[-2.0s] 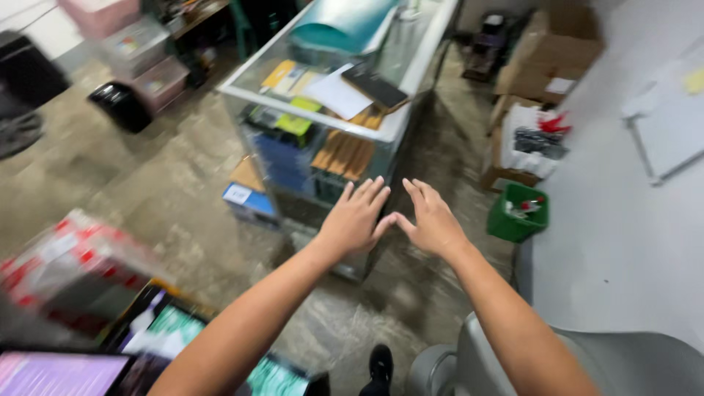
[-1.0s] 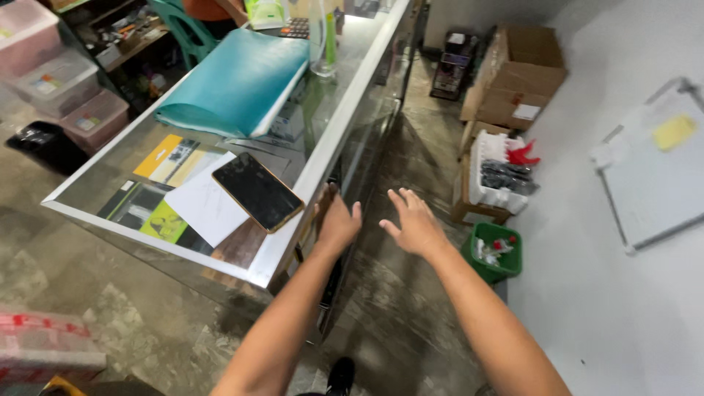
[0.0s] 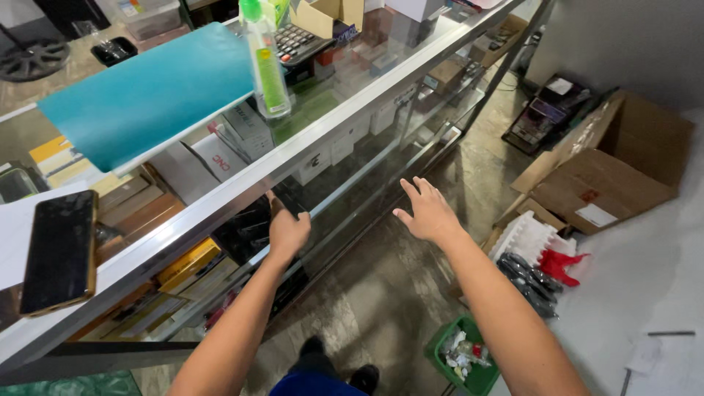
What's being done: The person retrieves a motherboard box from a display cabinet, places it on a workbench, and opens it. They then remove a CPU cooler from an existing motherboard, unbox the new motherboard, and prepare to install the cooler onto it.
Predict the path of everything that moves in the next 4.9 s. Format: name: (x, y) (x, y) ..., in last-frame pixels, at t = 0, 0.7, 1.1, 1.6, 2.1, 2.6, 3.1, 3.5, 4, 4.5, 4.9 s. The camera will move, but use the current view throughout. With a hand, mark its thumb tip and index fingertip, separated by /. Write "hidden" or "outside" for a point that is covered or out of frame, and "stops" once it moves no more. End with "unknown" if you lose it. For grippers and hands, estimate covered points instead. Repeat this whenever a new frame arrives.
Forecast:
red and black Inplay B350 motherboard box: hidden hidden hidden hidden hidden hidden hidden (356, 146) (350, 182) (354, 234) (338, 243)
sliding glass cabinet door: (352, 187) (386, 161) (405, 137) (422, 119) (423, 125) (422, 123) (422, 123) (422, 123) (422, 123) (427, 114) (429, 122)
left hand: (303, 209)/(263, 187) (354, 182)/(333, 164) (378, 162)/(356, 134) (401, 141)/(379, 111) (373, 155)/(368, 125) (362, 214)/(358, 204) (353, 150)/(340, 141) (352, 144)/(340, 136) (356, 192)/(339, 184) (337, 262)/(325, 239) (315, 284)/(291, 255)
right hand: (396, 212)/(405, 179) (406, 174)/(415, 144) (409, 164)/(415, 136) (418, 152)/(420, 127) (397, 166)/(397, 142) (373, 197)/(372, 174) (385, 210)/(384, 192) (390, 212)/(389, 196) (394, 208)/(391, 192) (381, 125)/(399, 114) (385, 112)/(392, 117)

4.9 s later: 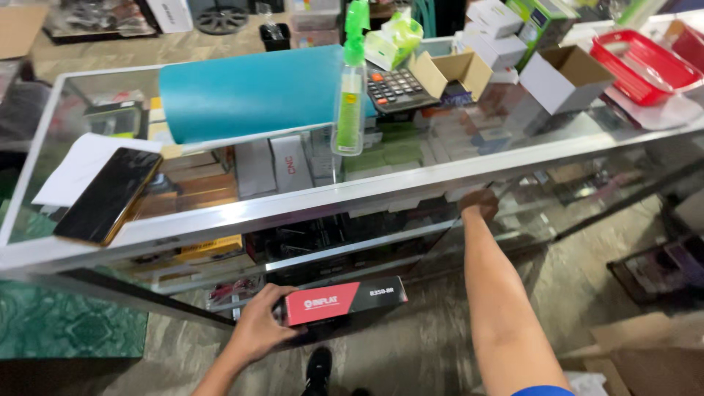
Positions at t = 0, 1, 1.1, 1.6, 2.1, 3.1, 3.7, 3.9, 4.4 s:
red and black Inplay B350 motherboard box: (345, 301) (269, 325) (252, 328) (140, 367) outside (40, 138) (112, 57) (140, 44) outside
sliding glass cabinet door: (517, 220) (474, 221) (465, 225) (414, 240) (313, 265) hidden hidden hidden hidden
left hand: (301, 330)/(295, 288) (222, 375)/(202, 329) (200, 380)/(181, 331) outside/(44, 393) outside (13, 158)/outside (91, 65)/(93, 38) (120, 49)/(124, 25) outside
right hand: (472, 187)/(478, 194) (428, 186)/(436, 199) (419, 190)/(424, 200) (369, 202)/(378, 209) (257, 284)/(262, 278) (62, 132)/(58, 118) (140, 75)/(138, 52) (166, 61)/(167, 45) (202, 6)/outside

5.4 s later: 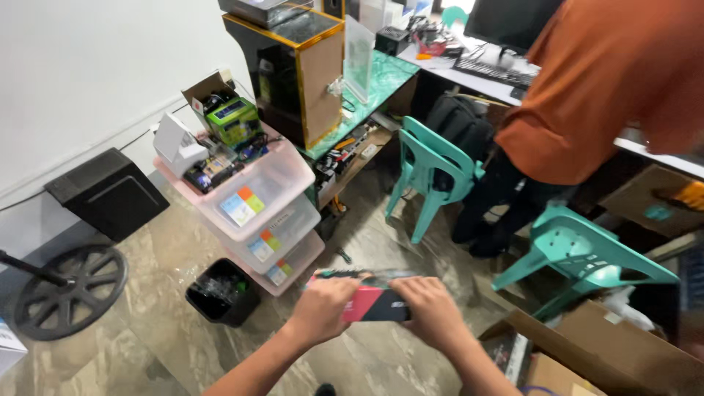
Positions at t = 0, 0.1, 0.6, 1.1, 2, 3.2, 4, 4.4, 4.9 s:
red and black Inplay B350 motherboard box: (372, 297) (367, 269) (400, 152) (389, 102) (400, 61) (410, 54) (391, 57) (383, 66) (369, 87)
teal plastic chair with black backpack: (432, 171) (432, 171) (432, 171) (435, 162) (437, 197) (434, 92) hidden hidden hidden
acrylic sign stand with green flyer: (357, 57) (357, 57) (357, 57) (357, 57) (357, 57) (357, 57) (327, 60) (335, 65) (335, 65)
left hand: (351, 314)/(357, 285) (353, 295)/(363, 264) (370, 190)/(380, 170) (366, 140)/(371, 120) (387, 102)/(385, 84) (408, 101)/(409, 83) (383, 88)/(385, 79) (376, 103)/(374, 91) (365, 118)/(360, 102)
right hand: (402, 320)/(394, 284) (401, 302)/(395, 266) (412, 191)/(415, 159) (435, 152)/(438, 153) (441, 186)/(436, 199) (429, 68)/(427, 65) (333, 75)/(326, 70) (336, 66)/(335, 72) (371, 98)/(365, 86)

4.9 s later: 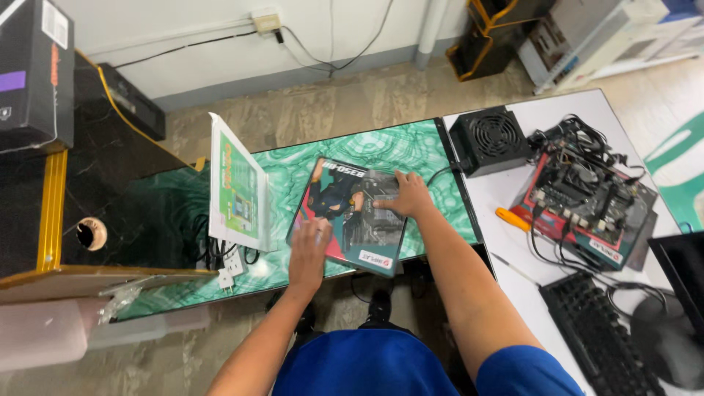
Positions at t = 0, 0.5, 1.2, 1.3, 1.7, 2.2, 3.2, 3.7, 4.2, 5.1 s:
red and black Inplay B350 motherboard box: (350, 216) (361, 204) (353, 213) (355, 211) (359, 217) (360, 220) (354, 222) (364, 207) stops
left hand: (318, 250)/(324, 225) (337, 215)/(301, 196) (345, 253)/(301, 230) (334, 244)/(295, 219) (315, 247)/(302, 244) (314, 256)/(313, 260) (319, 261)/(300, 248) (475, 219)/(479, 212) (507, 167)/(507, 164) (583, 202)/(576, 178)
right hand: (375, 210)/(398, 175) (383, 225)/(407, 235) (405, 223)/(424, 225) (401, 232)/(417, 236) (396, 255)/(408, 261) (402, 258)/(412, 264) (415, 266)/(418, 260) (501, 226)/(500, 223) (590, 196)/(587, 192) (566, 170)/(577, 171)

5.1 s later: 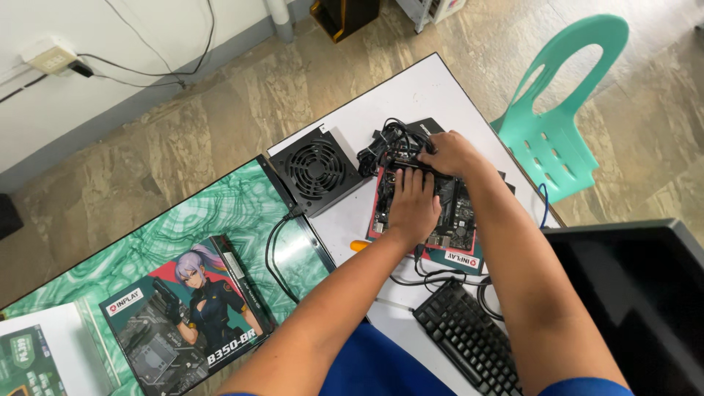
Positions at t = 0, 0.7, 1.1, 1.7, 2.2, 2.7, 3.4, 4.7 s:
right hand: (422, 158)/(435, 151) (426, 160)/(440, 155) (459, 123)/(449, 123) (421, 164)/(430, 158) (426, 157)/(433, 151) (432, 153)/(434, 149) (433, 151)/(436, 153) (432, 149)/(429, 148)

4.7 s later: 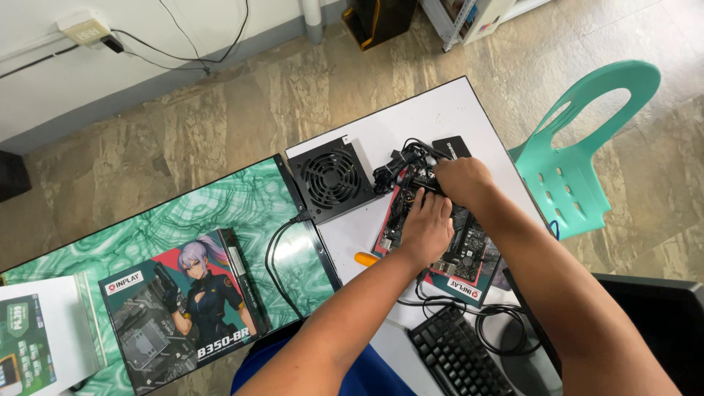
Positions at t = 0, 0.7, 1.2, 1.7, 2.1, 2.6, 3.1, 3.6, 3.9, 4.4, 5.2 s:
motherboard with CPU cooler on its box: (453, 236) (453, 236) (453, 236) (453, 236) (442, 231) stops
orange-handled screwdriver: (366, 260) (366, 260) (366, 260) (366, 260) (366, 260) (366, 260) (376, 280) (356, 285) (333, 311) (421, 351) (459, 342)
thin pen: hidden hidden hidden hidden (384, 316) (384, 316) (384, 316) (371, 319) hidden hidden outside
black keyboard: (460, 355) (460, 355) (460, 355) (460, 355) (460, 355) (460, 355) (460, 355) (460, 355) (460, 355) outside outside
left hand: (451, 221)/(445, 197) (452, 221)/(445, 200) (451, 222)/(444, 200) (453, 224)/(450, 198) (378, 232)/(376, 226) (373, 212)/(370, 224) (360, 267)/(356, 236) (339, 283)/(339, 269) (317, 310)/(314, 295) (398, 346)/(400, 332) (423, 350)/(418, 329)
right hand: (447, 181)/(445, 179) (446, 184)/(446, 180) (449, 181)/(448, 181) (443, 190)/(434, 177) (468, 281)/(483, 272) (465, 271)/(488, 269) (464, 297)/(482, 289) (382, 330)/(384, 317) outside outside (459, 326)/(464, 328)

